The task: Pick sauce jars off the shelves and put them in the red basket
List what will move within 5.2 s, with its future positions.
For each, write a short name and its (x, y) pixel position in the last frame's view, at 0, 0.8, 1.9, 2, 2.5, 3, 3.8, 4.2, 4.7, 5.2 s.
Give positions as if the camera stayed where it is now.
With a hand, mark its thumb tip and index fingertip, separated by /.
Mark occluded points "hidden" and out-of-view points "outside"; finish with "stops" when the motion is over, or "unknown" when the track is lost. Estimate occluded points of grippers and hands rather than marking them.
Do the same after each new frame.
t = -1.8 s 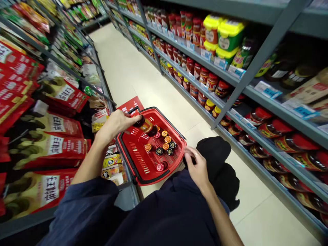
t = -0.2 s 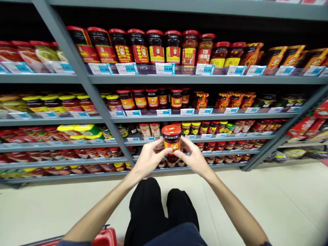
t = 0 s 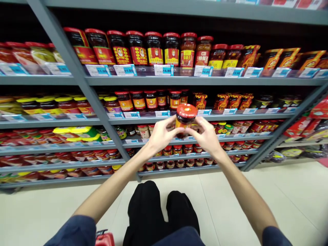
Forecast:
dark sauce jar with red lid and orange label: (186, 120) (188, 97) stops
left hand: (185, 128)/(186, 116) (187, 102)/(187, 99) (177, 103)/(171, 95) (177, 103)/(171, 95) (175, 106)/(176, 106) (174, 107)/(170, 105) (181, 110)/(181, 112) (178, 105)/(172, 109) (177, 107)/(172, 110) (159, 129)/(159, 133)
right hand: (186, 129)/(186, 117) (188, 104)/(195, 87) (185, 101)/(191, 88) (184, 101)/(191, 88) (190, 106)/(192, 105) (189, 105)/(191, 105) (191, 110)/(192, 111) (187, 104)/(189, 105) (185, 105)/(187, 106) (184, 129)/(189, 122)

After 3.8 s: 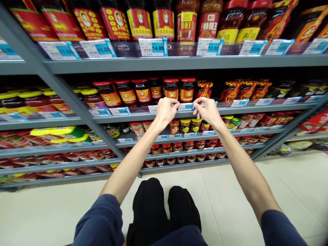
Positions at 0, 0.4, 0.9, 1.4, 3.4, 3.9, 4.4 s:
left hand: (180, 104)/(180, 106) (175, 98)/(168, 102) (175, 100)/(168, 105) (150, 132)/(152, 135) outside outside unknown
right hand: (193, 104)/(193, 105) (186, 96)/(190, 98) (185, 97)/(187, 99) (184, 130)/(190, 119) unknown

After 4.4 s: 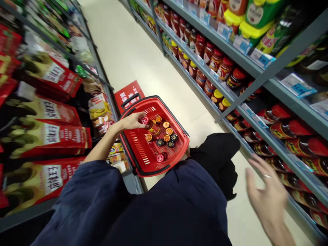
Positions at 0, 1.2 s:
right hand: (249, 170)/(248, 159) (201, 224)/(223, 202)

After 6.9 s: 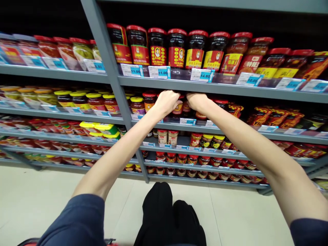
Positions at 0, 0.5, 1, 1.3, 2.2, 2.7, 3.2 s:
left hand: (181, 102)/(178, 98) (179, 104)/(181, 97) (179, 105)/(181, 98) (179, 105)/(181, 97) (149, 99)/(150, 92) (180, 111)/(184, 104) (228, 108)/(223, 102)
right hand: (187, 102)/(187, 96) (187, 106)/(185, 95) (191, 107)/(189, 99) (190, 108)/(189, 98) (182, 111)/(176, 98) (226, 123)/(222, 112) (238, 120)/(246, 114)

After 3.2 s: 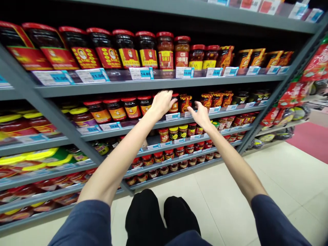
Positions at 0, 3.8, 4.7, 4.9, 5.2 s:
right hand: (189, 108)/(194, 102) (187, 213)/(186, 209) (179, 195)/(176, 184) (181, 189)/(180, 178) (185, 201)/(183, 190)

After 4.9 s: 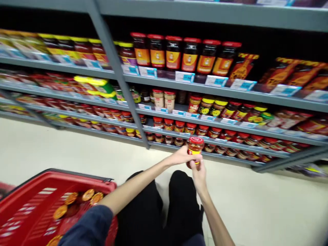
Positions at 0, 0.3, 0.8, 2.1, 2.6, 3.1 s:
red chili sauce jar with yellow and red label: (195, 152) (192, 150) (187, 147) (189, 144) (193, 148) (195, 151)
left hand: (203, 159)/(201, 156) (199, 150)/(196, 149) (193, 142)/(191, 146) (195, 143)/(193, 144) (200, 148)/(196, 147) (199, 149)/(200, 151)
right hand: (193, 161)/(196, 152) (191, 175)/(192, 166) (180, 184)/(182, 175) (181, 186)/(184, 176) stops

